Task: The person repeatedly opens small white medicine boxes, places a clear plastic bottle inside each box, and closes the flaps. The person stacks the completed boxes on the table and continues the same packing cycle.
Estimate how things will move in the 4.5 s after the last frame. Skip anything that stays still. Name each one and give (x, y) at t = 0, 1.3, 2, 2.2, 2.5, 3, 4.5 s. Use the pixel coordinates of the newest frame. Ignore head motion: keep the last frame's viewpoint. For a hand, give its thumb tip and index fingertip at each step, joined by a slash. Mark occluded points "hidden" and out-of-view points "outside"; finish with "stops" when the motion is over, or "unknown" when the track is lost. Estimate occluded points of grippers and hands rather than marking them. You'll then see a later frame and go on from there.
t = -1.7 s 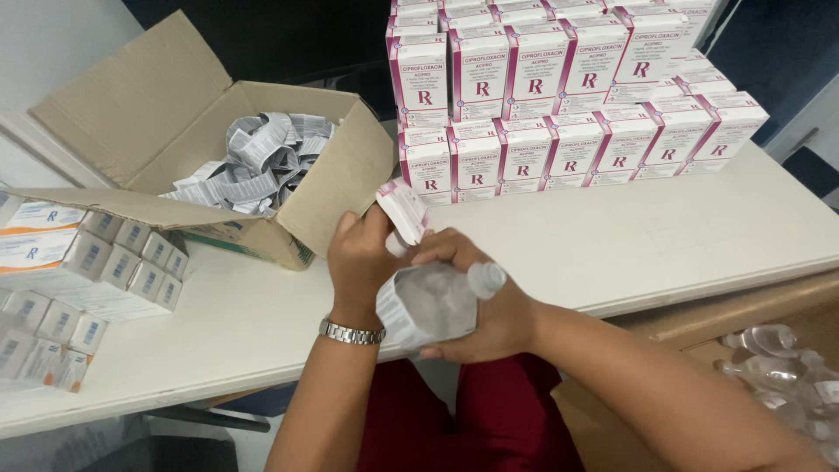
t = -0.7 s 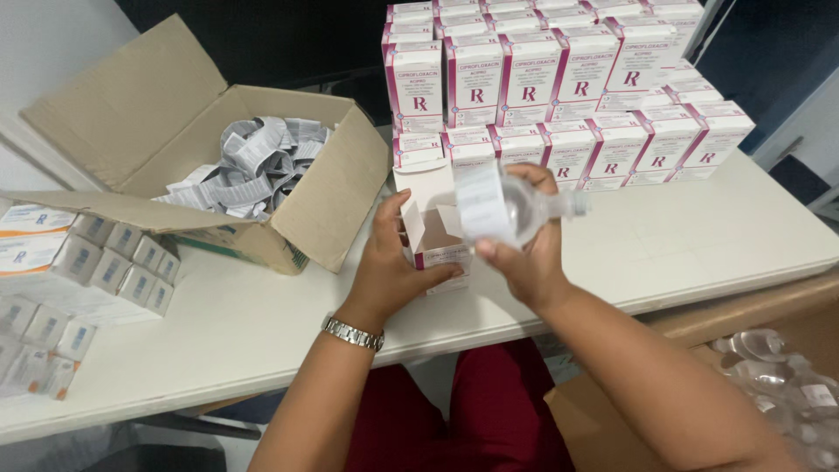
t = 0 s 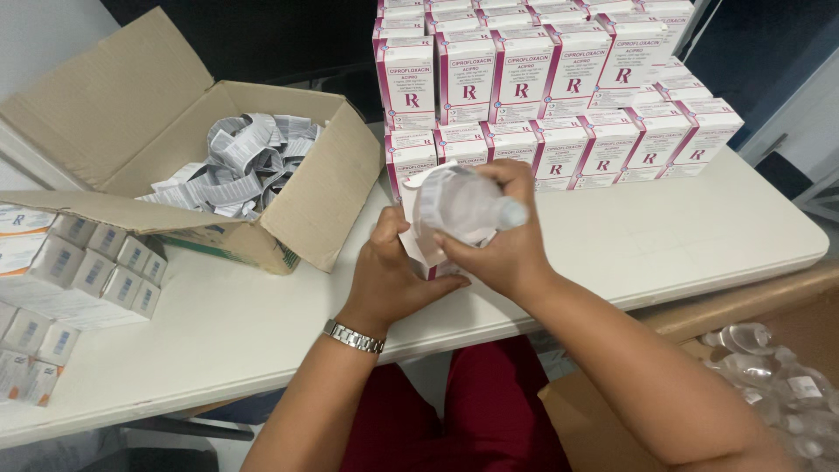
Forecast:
clear plastic bottle: (469, 210) (442, 216) (443, 225) (444, 222) (448, 211) (447, 218) (447, 226)
folded paper leaflet: (430, 218) (423, 236) (420, 244) (420, 241) (424, 237) (432, 242) (441, 247)
left hand: (471, 275)/(407, 210) (449, 253)/(404, 197) (451, 260)/(416, 199) (454, 262)/(415, 201) (462, 259)/(416, 197) (457, 259)/(422, 202) (453, 261)/(413, 215)
right hand: (440, 237)/(484, 172) (428, 260)/(453, 175) (432, 267)/(458, 206) (428, 265)/(457, 208) (428, 253)/(459, 200) (441, 264)/(469, 207) (439, 260)/(467, 205)

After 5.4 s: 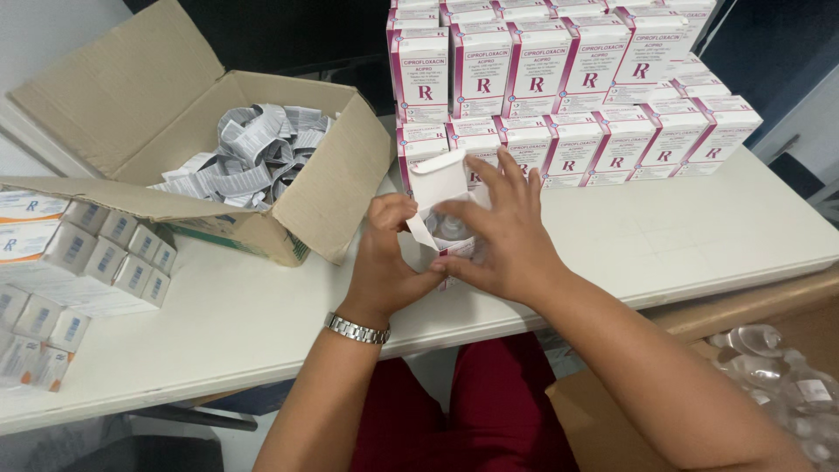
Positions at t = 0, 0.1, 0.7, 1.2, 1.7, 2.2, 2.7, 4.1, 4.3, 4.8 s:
white and pink medicine box: (448, 236) (448, 236) (453, 235) (457, 235) (456, 241) (456, 240) (453, 240) (728, 35) (706, 49) (706, 49)
left hand: (455, 254)/(418, 202) (455, 253)/(416, 198) (459, 243)/(421, 211) (455, 253)/(448, 212) (459, 245)/(424, 185) (456, 246)/(437, 190) (451, 250)/(451, 222) (459, 282)/(452, 248) (453, 290)/(450, 265) outside
right hand: (437, 268)/(442, 213) (438, 269)/(440, 220) (444, 248)/(464, 200) (490, 183)/(495, 152) (475, 231)/(450, 199) (469, 219)/(450, 214) (463, 234)/(448, 231) (672, 64)/outside (499, 212)/(473, 170) outside

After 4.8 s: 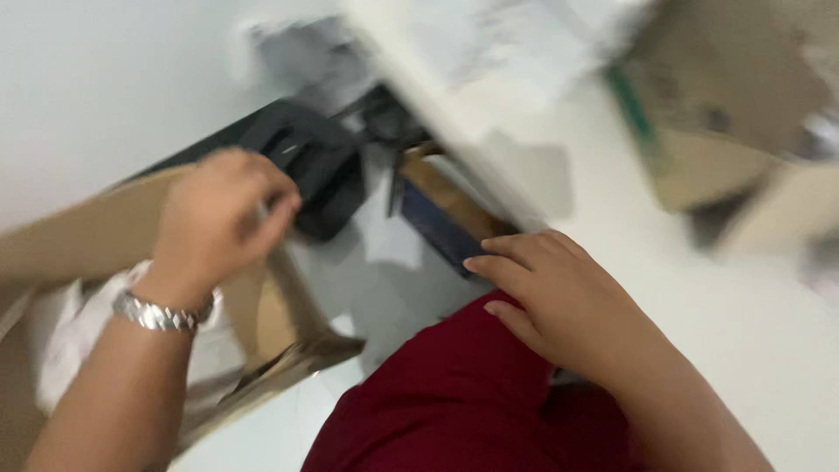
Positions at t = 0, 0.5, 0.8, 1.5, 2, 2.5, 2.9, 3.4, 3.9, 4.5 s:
white and pink medicine box: hidden (191, 295) (126, 311) (588, 158) outside outside outside outside outside outside
left hand: (294, 209)/(288, 204) (204, 321)/(188, 267) (133, 284)/(122, 259) (500, 169)/(513, 136) outside outside outside outside outside outside
right hand: (494, 314)/(474, 271) (343, 373)/(313, 355) (360, 367)/(333, 347) (677, 319)/(712, 234) outside outside outside outside outside outside

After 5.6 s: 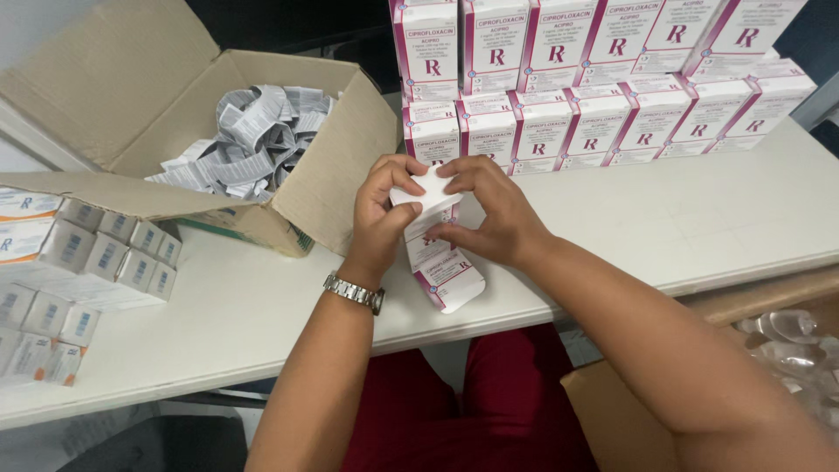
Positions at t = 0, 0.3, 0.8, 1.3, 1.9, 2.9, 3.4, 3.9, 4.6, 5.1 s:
white and pink medicine box: (434, 236) (431, 237) (417, 242) (426, 244) (430, 243) (450, 207) (449, 206) (452, 205) (455, 225) (453, 195)
left hand: (426, 199)/(425, 183) (425, 198)/(425, 183) (401, 180)/(413, 165) (413, 189)/(415, 185) (435, 161)/(442, 146) (460, 230)/(431, 164) (460, 210)/(407, 184) (461, 213)/(400, 213) (466, 248)/(427, 180) (455, 200)/(429, 151)
right hand: (426, 237)/(444, 185) (420, 238)/(442, 190) (443, 212)/(444, 201) (434, 231)/(426, 209) (457, 182)/(447, 172) (459, 248)/(461, 150) (465, 185)/(467, 137) (493, 160)/(466, 145) (442, 198)/(438, 169) (437, 183)/(455, 142)

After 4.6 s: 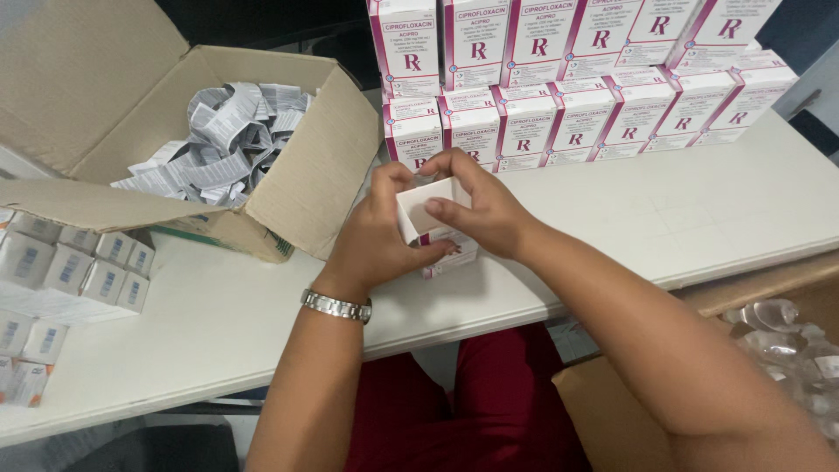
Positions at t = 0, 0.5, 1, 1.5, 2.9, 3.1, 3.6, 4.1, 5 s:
white and pink medicine box: (437, 226) (434, 195) (437, 209) (486, 237) (486, 237) (486, 237) (434, 240) (432, 242) (442, 238)
clear plastic bottle: hidden hidden hidden hidden (755, 241) (522, 165) (431, 175) (435, 189) (448, 179)
left hand: (451, 247)/(409, 178) (438, 199)/(409, 148) (444, 212)/(374, 126) (498, 314)/(470, 253) (813, 299)/(772, 200) (569, 180)/(514, 129) (444, 250)/(351, 123) (440, 239)/(401, 167) (236, 141)/(232, 141)
right hand: (424, 197)/(420, 166) (418, 181)/(437, 138) (435, 179)/(486, 142) (780, 335)/(776, 255) (803, 244)/(747, 185) (581, 243)/(543, 126) (413, 213)/(435, 143) (419, 226)/(428, 151) (435, 212)/(450, 151)

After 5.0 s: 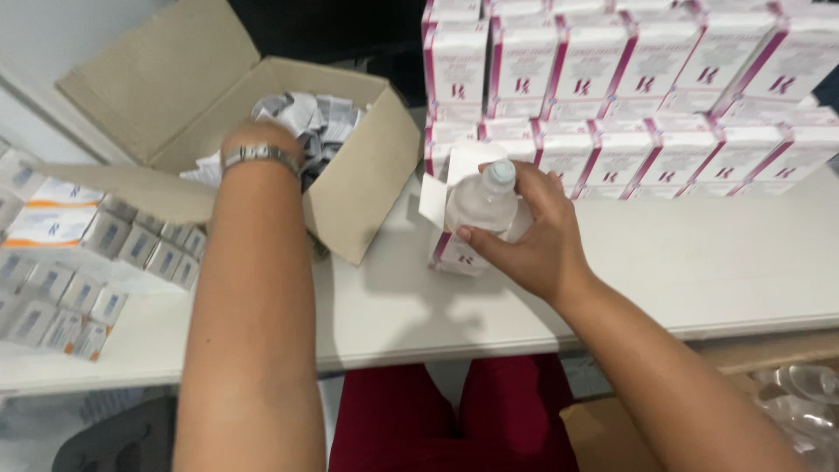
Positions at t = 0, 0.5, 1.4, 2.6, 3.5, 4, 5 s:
clear plastic bottle: (482, 202) (496, 189) (483, 208) (500, 204) (456, 256) (460, 231) (492, 192)
folded paper leaflet: hidden (286, 117) (267, 93) (479, 223) (508, 273) (457, 263) (481, 228)
left hand: (290, 145)/(287, 144) (264, 69)/(260, 67) (231, 78)/(255, 58) (455, 227)/(424, 189) (471, 310)/(454, 214) (466, 282)/(434, 187) (494, 284)/(438, 160)
right hand: (466, 232)/(487, 176) (470, 223)/(505, 165) (464, 239)/(484, 179) (467, 261)/(493, 170) (485, 309)/(483, 230) (479, 293)/(476, 193) (514, 236)/(516, 152)

